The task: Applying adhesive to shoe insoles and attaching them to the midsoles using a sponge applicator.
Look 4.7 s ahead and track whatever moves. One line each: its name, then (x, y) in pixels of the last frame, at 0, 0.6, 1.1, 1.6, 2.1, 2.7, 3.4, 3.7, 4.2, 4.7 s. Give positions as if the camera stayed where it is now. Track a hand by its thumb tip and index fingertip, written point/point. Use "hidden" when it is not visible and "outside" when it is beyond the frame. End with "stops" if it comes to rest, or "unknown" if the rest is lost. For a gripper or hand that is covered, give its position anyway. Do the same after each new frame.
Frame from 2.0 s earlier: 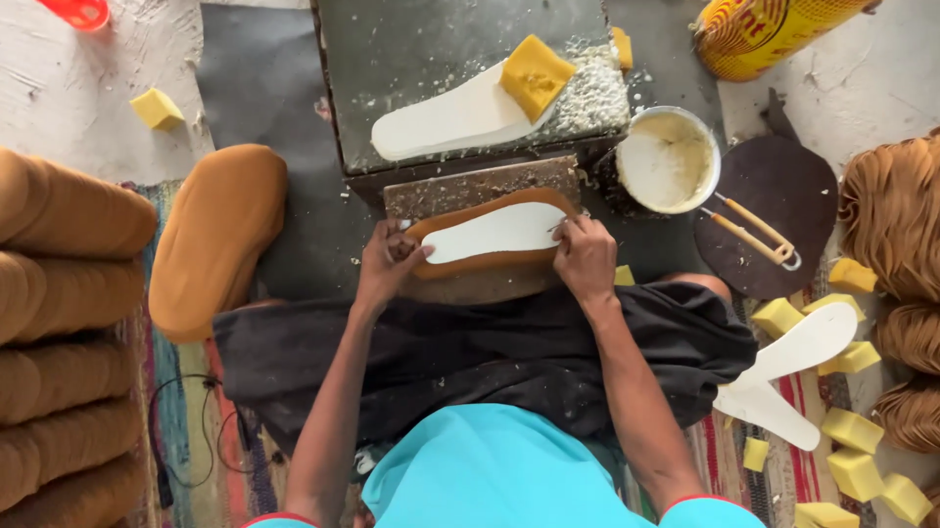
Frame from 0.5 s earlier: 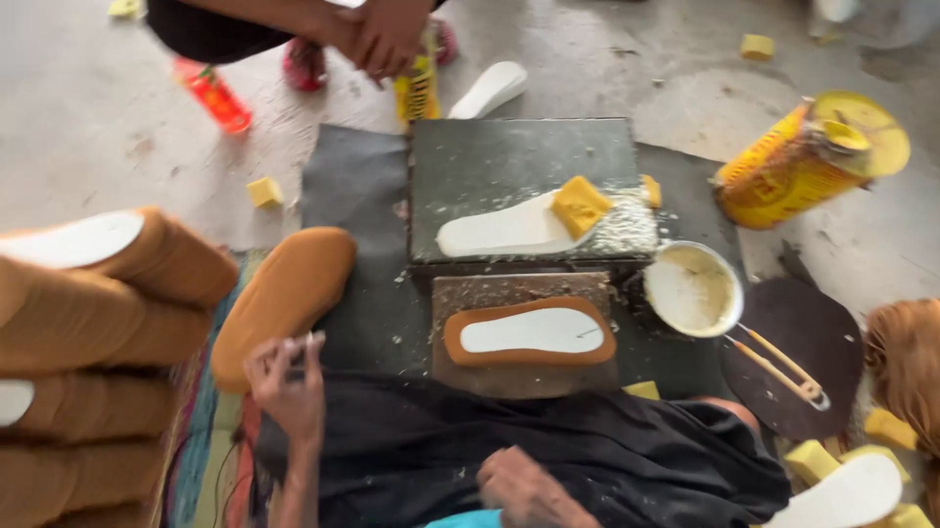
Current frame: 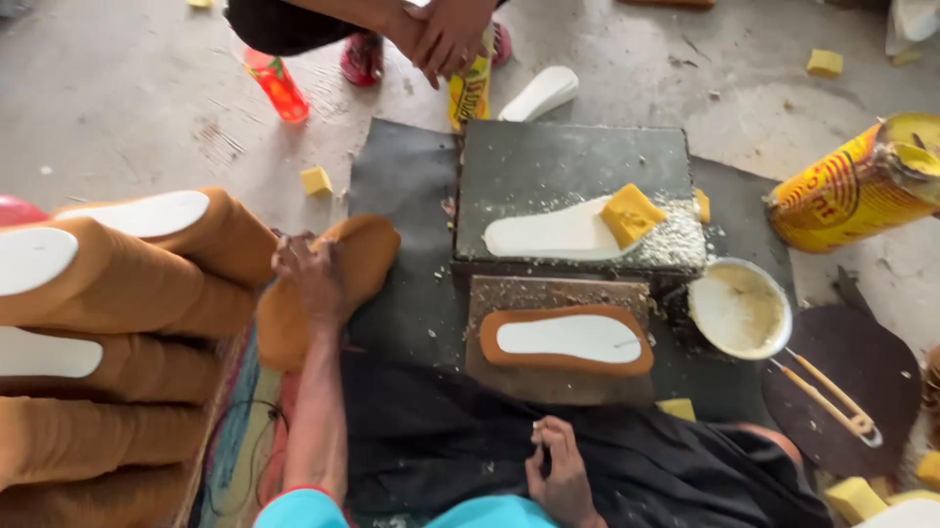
yellow glue-stained sponge: (630, 216) (630, 216) (630, 216) (630, 216) (651, 204) (713, 315) (639, 203) (672, 196) (510, 274) (663, 229)
tan sole-shaped sheet: (322, 290) (527, 388) (571, 328) (568, 320) (571, 327) stops
left hand: (331, 241)/(324, 234) (454, 414)/(473, 373) (491, 329)/(494, 313) (488, 321)/(481, 305) (500, 246)/(507, 236) (504, 251)/(507, 232) (489, 250)/(503, 242) (504, 249)/(501, 231) (582, 196)/(628, 175) (480, 238)/(493, 225)
right hand: (536, 447)/(537, 431) (616, 374)/(614, 377) (639, 341)/(644, 336) (625, 338)/(649, 340) (646, 229)/(661, 209) (723, 325)/(731, 308) (654, 224)/(656, 193) (655, 211)/(660, 189) (505, 304)/(511, 270) (650, 254)/(656, 217)

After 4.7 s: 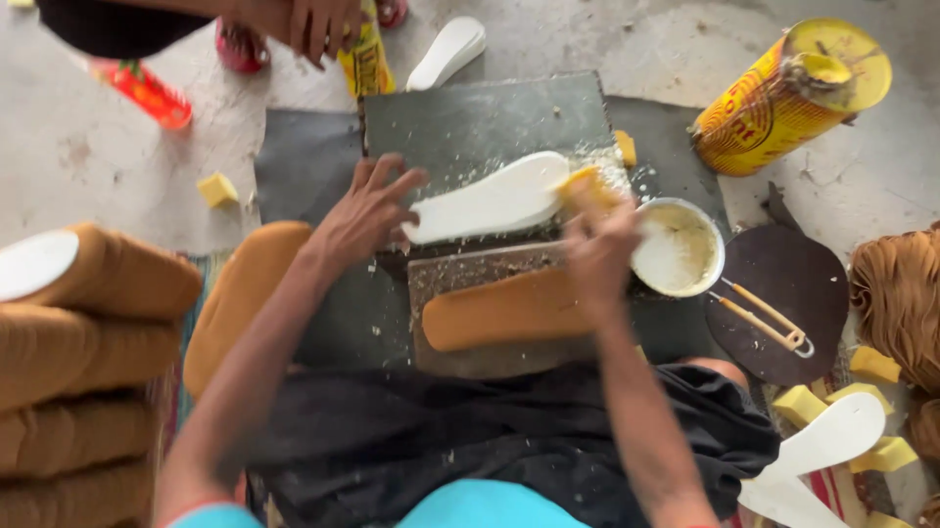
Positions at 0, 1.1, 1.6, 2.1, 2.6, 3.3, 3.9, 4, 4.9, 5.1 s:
yellow glue-stained sponge: (586, 192) (542, 175) stops
white insole: (489, 202) (447, 323) (473, 361) (503, 311) (512, 312) (510, 319) (515, 315) (515, 315) hidden hidden
tan sole-shaped sheet: (241, 301) (241, 301) (241, 301) (241, 301) (241, 301) (241, 301) (241, 301) (257, 311) (520, 304) (514, 314)
left hand: (403, 239)/(414, 223) (367, 361)/(368, 356) (389, 373)/(392, 365) (425, 325)/(405, 301) (446, 323)/(429, 308) (444, 331)/(428, 314) (283, 270)/(274, 259) (259, 267)/(244, 263) (445, 326)/(445, 307) (434, 317)/(431, 306)
right hand: (579, 220)/(577, 181) (546, 325)/(548, 315) (549, 336)/(548, 324) (574, 308)/(590, 290) (559, 329)/(551, 310) (524, 344)/(530, 313) (660, 346)/(656, 337) (654, 350)/(660, 337) (603, 296)/(603, 287) (580, 316)/(581, 307)

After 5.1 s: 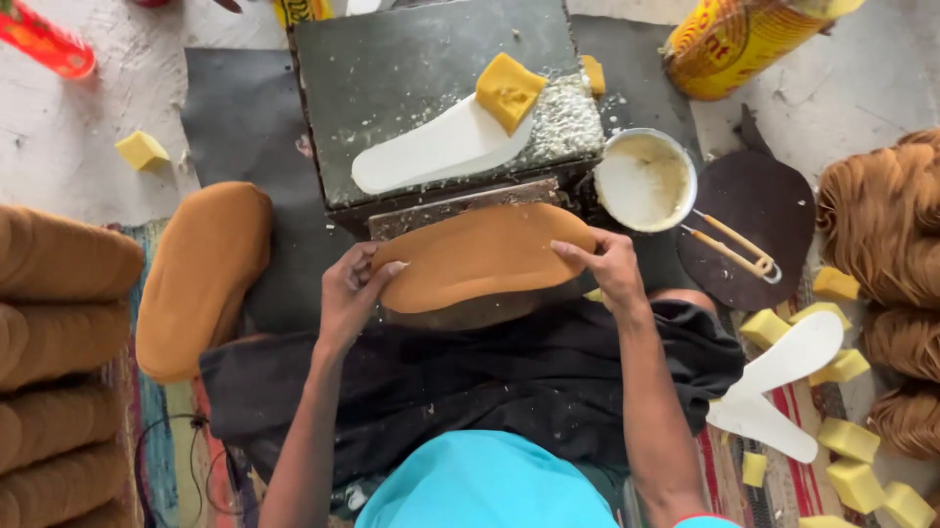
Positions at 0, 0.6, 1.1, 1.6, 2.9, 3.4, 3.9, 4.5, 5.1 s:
yellow glue-stained sponge: (508, 91) (508, 91) (611, 89) (665, 155) (499, 88) (452, 181) (609, 107) (507, 87) (507, 87)
white insole: (438, 148) (438, 148) (438, 148) (438, 148) (438, 148) (438, 148) (438, 148) (375, 230) (509, 214)
left hand: (395, 259)/(391, 246) (394, 262)/(384, 249) (386, 201)/(367, 166) (379, 184)/(360, 142) (465, 46)/(473, 13) (387, 130)/(406, 84) (355, 175)/(359, 158) (263, 292)/(252, 272) (417, 248)/(395, 232)
right hand: (558, 244)/(559, 233) (549, 238)/(577, 232) (603, 125)/(631, 101) (660, 177)/(676, 163) (499, 124)/(507, 86) (449, 215)/(451, 170) (595, 132)/(614, 97) (478, 203)/(488, 141) (590, 206)/(605, 192)

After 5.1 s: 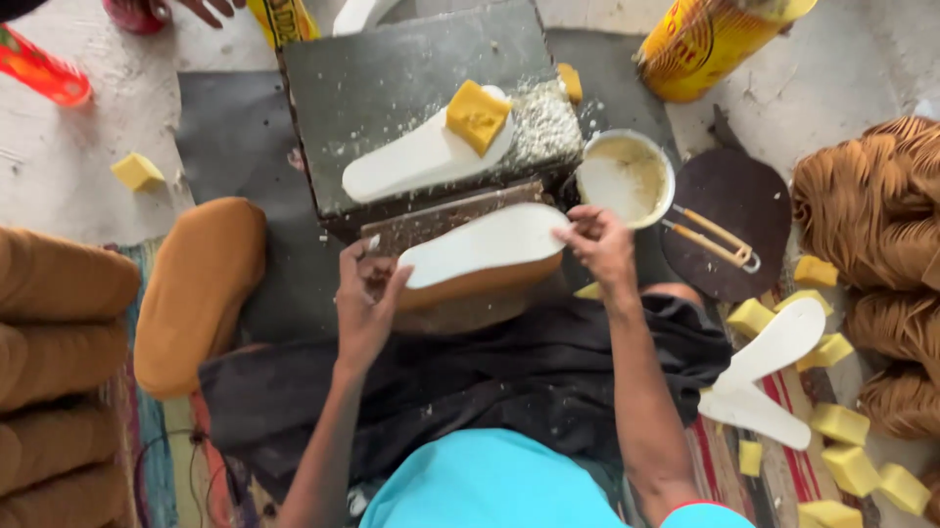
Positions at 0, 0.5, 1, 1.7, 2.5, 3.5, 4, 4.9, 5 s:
yellow glue-stained sponge: (477, 116) (477, 116) (477, 116) (477, 116) (477, 116) (477, 116) (477, 116) (466, 128) (505, 131)
white insole: (485, 242) (465, 274) (469, 273) (469, 276) (467, 263) hidden hidden hidden hidden
tan sole-shaped sheet: (197, 295) (197, 295) (197, 295) (197, 295) (174, 290) (472, 262) (470, 266) stops
left hand: (402, 278)/(381, 265) (401, 298)/(377, 281) (405, 296)/(384, 281) (409, 299)/(377, 268) (190, 292)/(185, 285) (384, 295)/(381, 277) (388, 293)/(383, 276) (361, 213)/(361, 204) (362, 220)/(361, 207)
right hand: (558, 229)/(571, 216) (524, 259)/(538, 254) (485, 290)/(485, 263) (487, 294)/(487, 267) (573, 285)/(578, 287) (536, 249)/(537, 239) (533, 247)/(542, 238) (470, 160)/(477, 126) (513, 152)/(522, 125)

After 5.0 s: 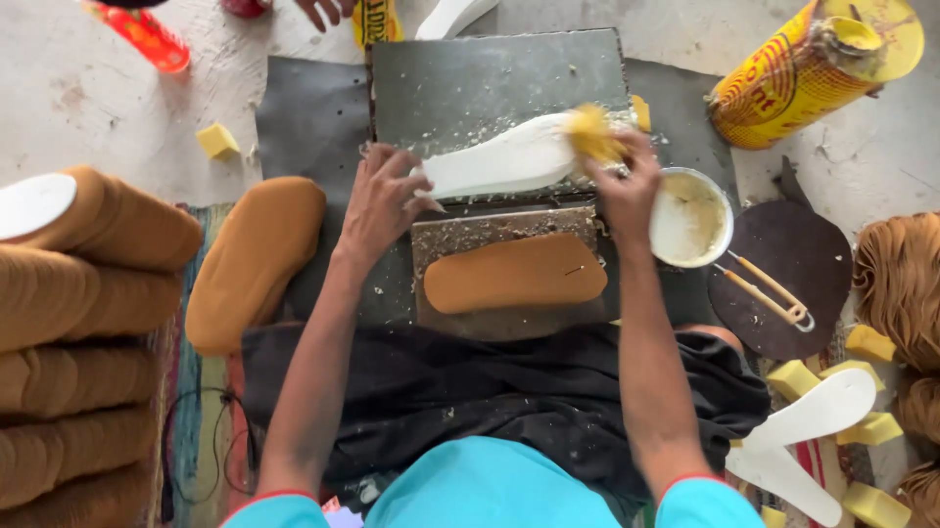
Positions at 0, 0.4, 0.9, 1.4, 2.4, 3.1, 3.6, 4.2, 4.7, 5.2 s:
yellow glue-stained sponge: (592, 135) (716, 197) (693, 204) (716, 203) (624, 111) (534, 189) (649, 171) (558, 140) stops
white insole: (499, 160) (499, 160) (499, 160) (499, 160) (499, 160) (499, 160) (499, 160) (450, 252) (481, 293) (524, 260)
left hand: (429, 199)/(431, 186) (439, 199)/(431, 173) (507, 196)/(483, 106) (494, 181)/(487, 108) (439, 179)/(445, 165) (421, 182)/(436, 147) (421, 184)/(429, 171) (316, 268)/(311, 248) (378, 319)/(375, 303) (444, 270)/(412, 233)
right hand: (590, 159)/(605, 133) (711, 216)/(740, 197) (698, 225)/(710, 196) (711, 213)/(734, 192) (602, 132)/(608, 104) (511, 220)/(520, 177) (638, 181)/(666, 156) (573, 202)/(563, 173) (567, 313)/(570, 299) (600, 265)/(613, 247)

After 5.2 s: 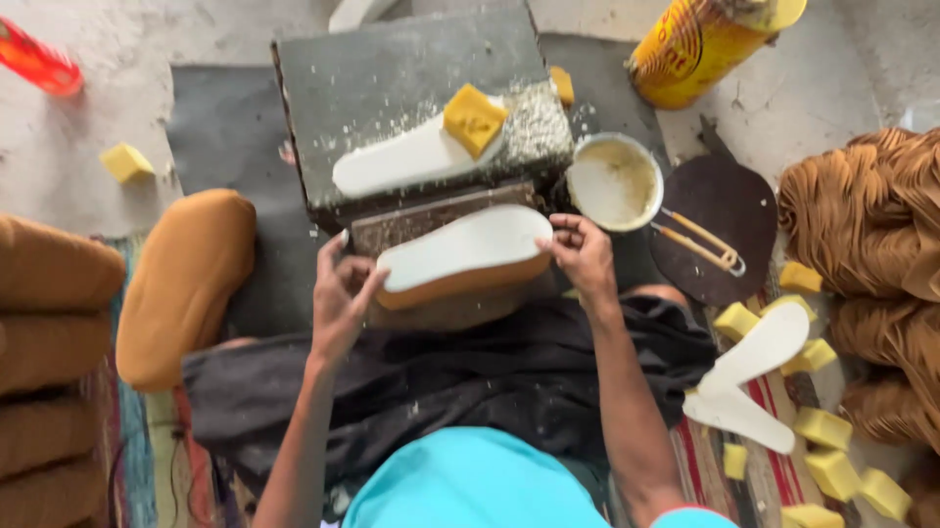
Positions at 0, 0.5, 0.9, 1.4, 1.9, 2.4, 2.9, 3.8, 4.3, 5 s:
yellow glue-stained sponge: (473, 119) (473, 119) (473, 119) (473, 119) (473, 119) (473, 119) (473, 119) (473, 119) (473, 119) (613, 163)
tan sole-shaped sheet: (184, 286) (184, 286) (184, 286) (184, 286) (158, 295) (444, 339) (472, 245) (460, 248) (475, 258) (475, 258)
left hand: (384, 266)/(345, 233) (395, 276)/(368, 253) (400, 277)/(374, 257) (301, 241)/(297, 243) (189, 268)/(187, 241) (377, 399)/(379, 368) (389, 269)/(384, 250) (382, 269)/(370, 265) (291, 243)/(283, 243) (362, 197)/(358, 176)
right hand: (541, 240)/(552, 220) (526, 251)/(529, 244) (514, 289)/(488, 250) (578, 262)/(566, 257) (584, 296)/(588, 301) (513, 309)/(517, 304) (543, 237)/(546, 228) (525, 237)/(541, 231) (601, 267)/(607, 273) (629, 175)/(624, 158)

